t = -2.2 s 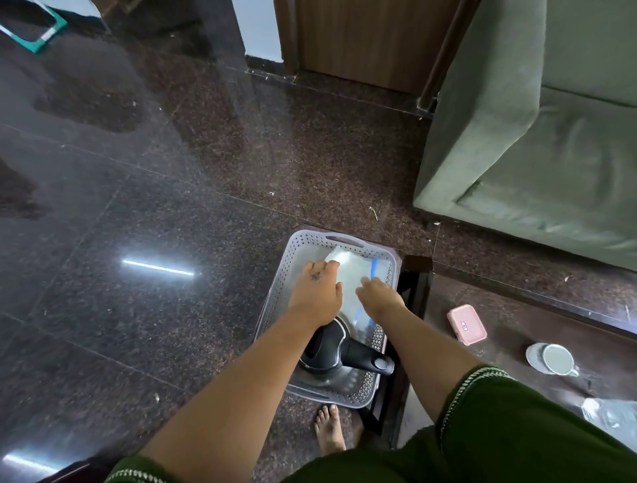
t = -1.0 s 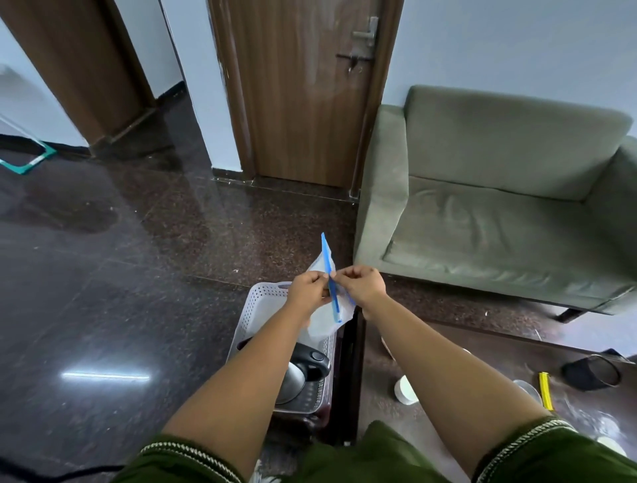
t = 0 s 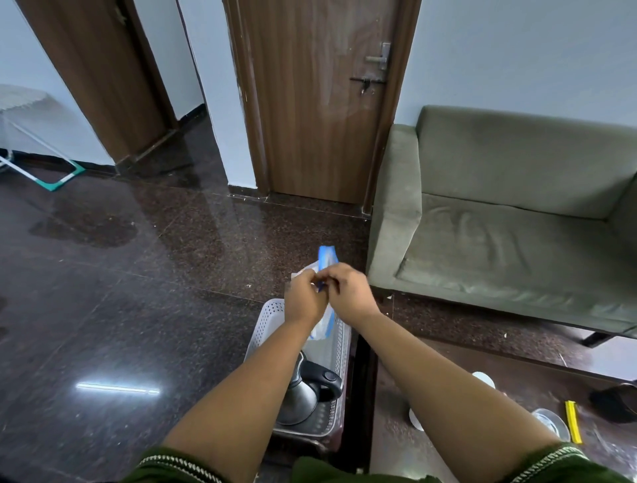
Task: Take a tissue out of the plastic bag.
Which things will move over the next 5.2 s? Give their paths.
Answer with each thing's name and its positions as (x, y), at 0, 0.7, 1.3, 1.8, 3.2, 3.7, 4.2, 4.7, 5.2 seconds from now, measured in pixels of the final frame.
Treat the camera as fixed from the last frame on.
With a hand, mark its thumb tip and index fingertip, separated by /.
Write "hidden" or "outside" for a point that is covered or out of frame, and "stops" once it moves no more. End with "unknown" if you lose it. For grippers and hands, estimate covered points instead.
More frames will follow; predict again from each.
clear zip bag with blue seal: (322, 297) (289, 291) (331, 293) (331, 294) (332, 288) (301, 308) (296, 326) (298, 333) (300, 334)
white tissue: (314, 320) (285, 291) (319, 291) (324, 294) hidden (316, 313) (306, 341) (300, 334) (306, 325)
left hand: (322, 285)/(317, 291) (351, 285)/(346, 289) (309, 242)/(297, 234) (288, 262)/(296, 267) (310, 284)/(316, 287) (276, 317)/(264, 300) (272, 341)/(276, 329) (279, 349)/(281, 327) (290, 313)/(282, 299)
right hand: (336, 280)/(320, 275) (337, 299)/(328, 300) (339, 292)/(322, 285) (347, 286)/(343, 285) unknown

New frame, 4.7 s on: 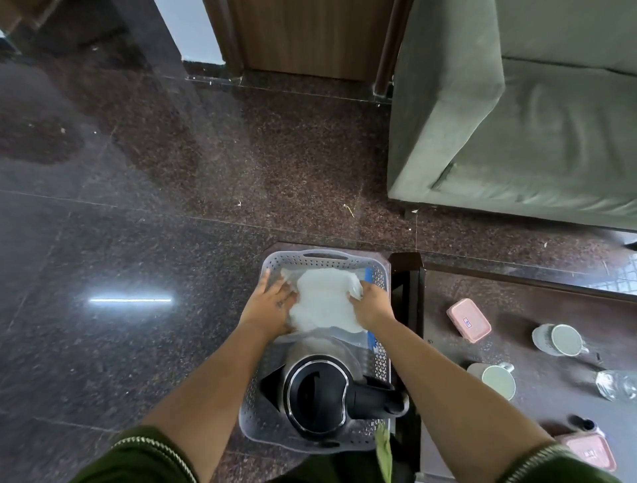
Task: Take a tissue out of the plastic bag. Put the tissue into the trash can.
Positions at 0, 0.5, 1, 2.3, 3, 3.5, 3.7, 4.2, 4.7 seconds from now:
white tissue: (324, 300) (333, 291) (467, 297) outside outside outside outside outside outside
left hand: (295, 321)/(294, 286) (309, 280)/(293, 254) (498, 308)/(486, 297) outside outside outside outside outside outside
right hand: (352, 295)/(349, 291) (360, 287)/(369, 287) (549, 354)/(550, 356) outside outside outside outside outside outside

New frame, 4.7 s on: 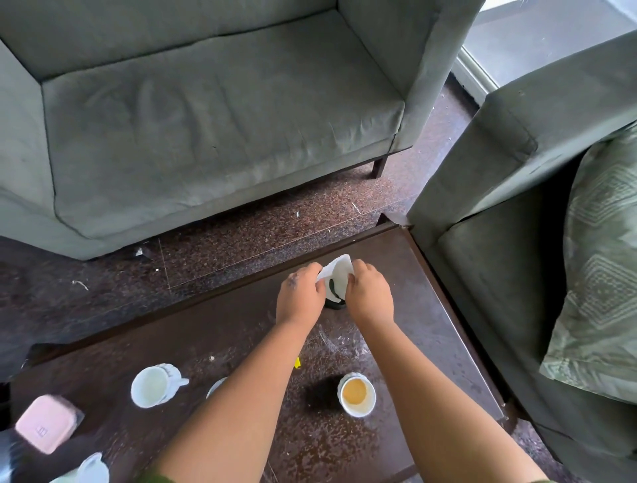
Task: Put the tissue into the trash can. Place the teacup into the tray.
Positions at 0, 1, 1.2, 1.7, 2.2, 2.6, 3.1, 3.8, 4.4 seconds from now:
pale green teacup: (84, 473) (84, 473) (84, 473) (84, 473) (84, 473) (84, 473) (96, 473) outside outside
white teacup: (155, 385) (155, 385) (155, 385) (155, 385) (155, 385) (155, 385) (143, 388) outside outside
left hand: (317, 278)/(317, 280) (274, 347)/(232, 284) (234, 428)/(174, 358) outside outside outside outside/(47, 467) outside unknown
right hand: (354, 276)/(354, 276) (323, 327)/(348, 283) (292, 383)/(317, 332) outside outside (99, 466)/(107, 427) (133, 428)/(127, 373) outside outside

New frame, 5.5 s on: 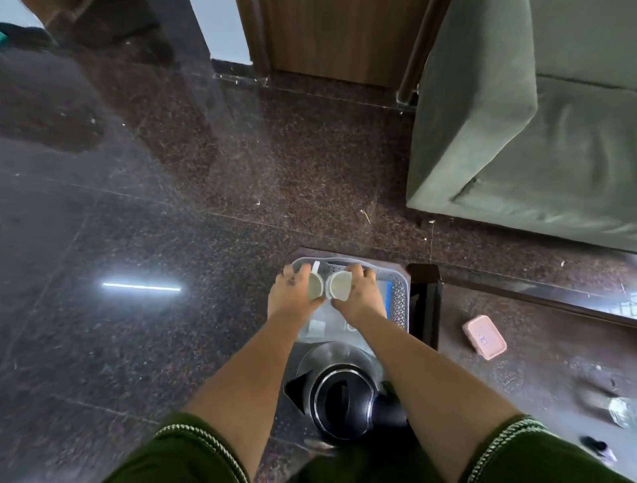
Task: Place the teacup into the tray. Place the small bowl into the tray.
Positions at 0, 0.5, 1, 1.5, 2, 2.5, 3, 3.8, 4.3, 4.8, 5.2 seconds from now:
small white bowl-like cup with tea: outside outside outside outside outside outside outside outside outside outside (632, 434)
left hand: (323, 296)/(308, 270) (302, 306)/(305, 269) (307, 304)/(302, 276) (302, 304)/(304, 271) (304, 304)/(303, 272) (342, 295)/(321, 248) (574, 421)/(558, 383) outside outside outside outside
right hand: (335, 301)/(348, 272) (338, 307)/(344, 275) (359, 301)/(333, 276) (324, 309)/(353, 278) (357, 307)/(329, 274) (393, 315)/(406, 286) (572, 426)/(591, 405) outside outside outside outside

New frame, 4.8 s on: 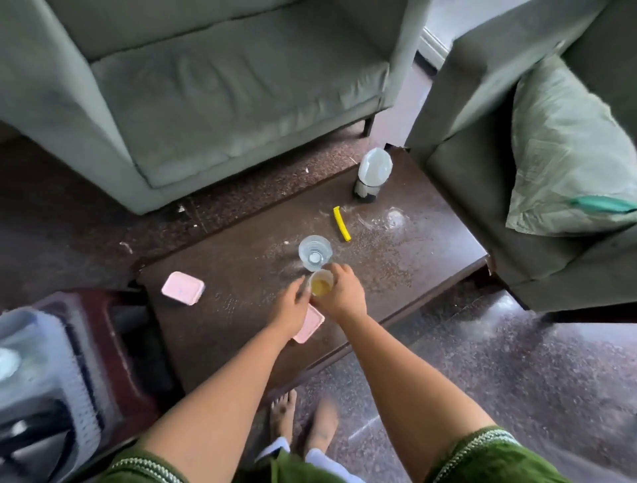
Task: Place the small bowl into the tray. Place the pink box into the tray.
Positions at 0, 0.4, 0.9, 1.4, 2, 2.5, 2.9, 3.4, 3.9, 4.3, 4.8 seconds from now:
small white bowl-like cup with tea: (320, 284) (169, 304) outside (8, 342) (16, 341) stops
pink lidded box: (183, 288) (183, 288) (183, 288) (183, 288) (183, 288) (183, 288) (185, 286) (100, 272) outside outside outside
left hand: (309, 286)/(304, 277) (152, 323)/(155, 302) outside outside outside/(4, 358) (101, 300)/(99, 287) (168, 287)/(153, 266) (68, 272)/(79, 262) outside outside outside
right hand: (306, 298)/(322, 273) (155, 337)/(173, 294) outside outside (17, 360)/(5, 324) (146, 304)/(157, 292) (201, 295)/(220, 284) (120, 264)/(120, 259) outside outside outside

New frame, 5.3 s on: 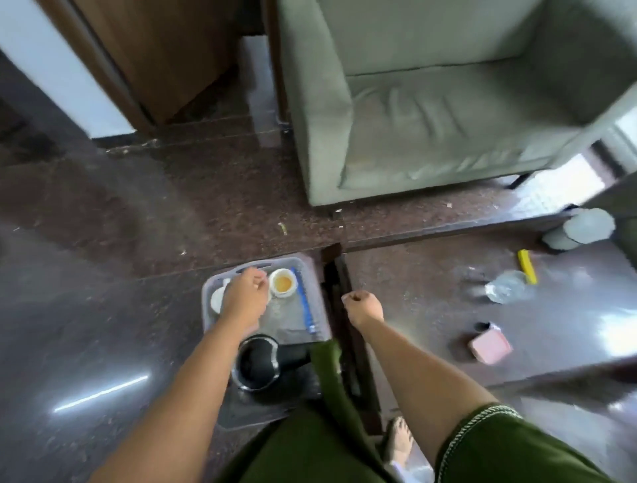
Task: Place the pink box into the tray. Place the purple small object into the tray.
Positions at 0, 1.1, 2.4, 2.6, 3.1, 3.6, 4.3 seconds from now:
pink lidded box: (491, 346) (479, 337) (280, 310) (282, 309) (291, 304) (310, 306) hidden
small purple object: (492, 327) (492, 327) (492, 327) (492, 327) (492, 327) (492, 327) (507, 312)
left hand: (262, 280)/(265, 279) (480, 350)/(472, 350) (271, 326)/(272, 326) (273, 325)/(280, 322) (280, 316)/(279, 316) (427, 289)/(418, 289) (499, 317)/(486, 306)
right hand: (346, 300)/(341, 307) (490, 339)/(492, 335) (303, 310)/(304, 307) (299, 312)/(300, 308) (315, 296)/(314, 290) (449, 301)/(441, 297) (508, 315)/(518, 316)

